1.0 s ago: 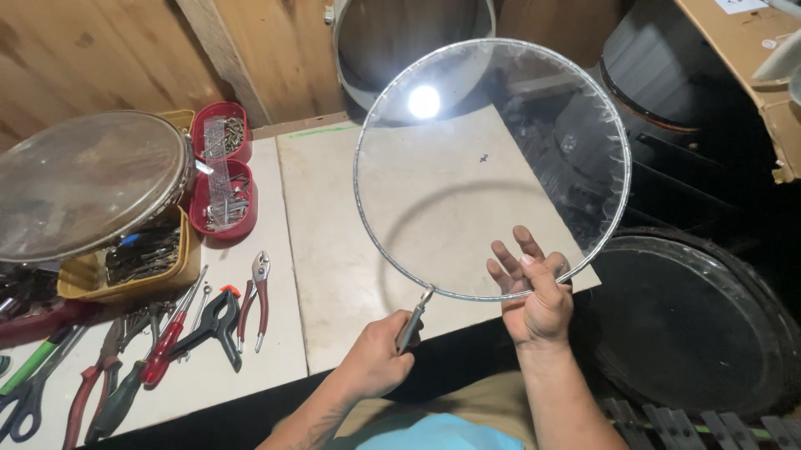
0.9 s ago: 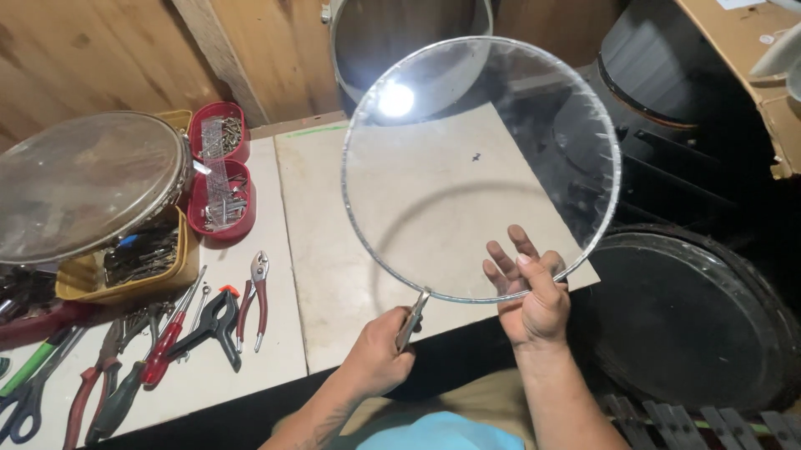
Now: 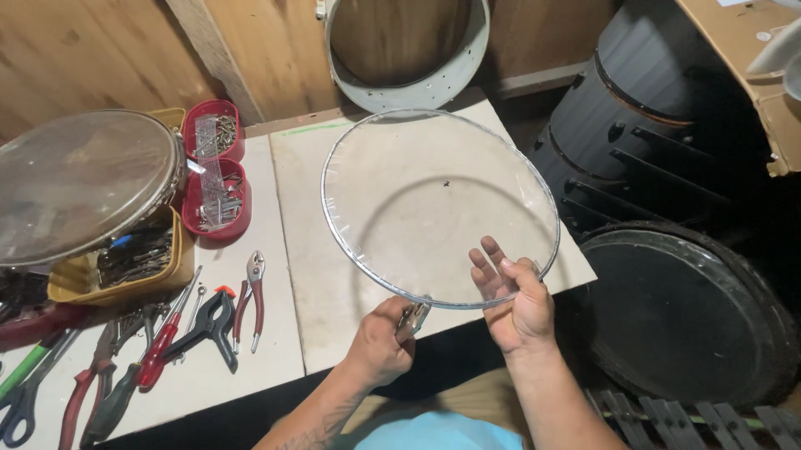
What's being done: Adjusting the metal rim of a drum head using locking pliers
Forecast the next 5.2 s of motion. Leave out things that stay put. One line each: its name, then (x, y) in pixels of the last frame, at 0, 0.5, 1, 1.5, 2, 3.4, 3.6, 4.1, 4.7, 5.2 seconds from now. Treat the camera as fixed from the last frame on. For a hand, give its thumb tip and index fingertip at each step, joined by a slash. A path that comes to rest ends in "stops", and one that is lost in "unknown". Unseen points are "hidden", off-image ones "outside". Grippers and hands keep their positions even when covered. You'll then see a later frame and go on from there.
clear drum head with metal rim: (441, 207) (486, 180) (504, 167) (513, 159) (497, 156) (504, 136) (498, 136) stops
left hand: (402, 335)/(419, 306) (406, 354)/(415, 338) (405, 358)/(424, 331) (409, 356)/(422, 340) (409, 344)/(422, 331) (399, 334)/(413, 315) (399, 338)/(412, 322) (404, 342)/(418, 324) (405, 345)/(415, 333) (410, 344)/(419, 334)
right hand: (501, 264)/(519, 284) (510, 264)/(524, 290) (518, 265)/(534, 293) (519, 267)/(536, 295) (515, 270)/(531, 297) (587, 226)/(600, 204) (580, 227)/(593, 204) (573, 229)/(588, 207) (567, 232)/(583, 211) (562, 237)/(578, 217)

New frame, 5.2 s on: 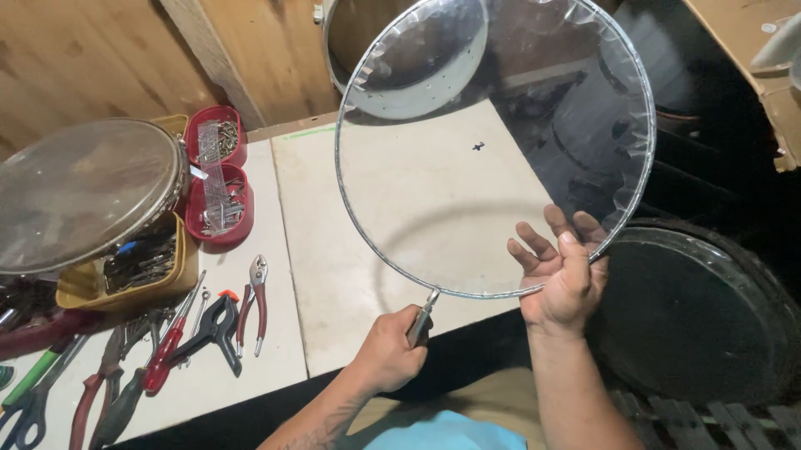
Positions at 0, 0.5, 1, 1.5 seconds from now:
right hand: (563, 240)/(579, 218) (562, 242)/(580, 221) (556, 246)/(574, 226) (549, 249)/(567, 229)

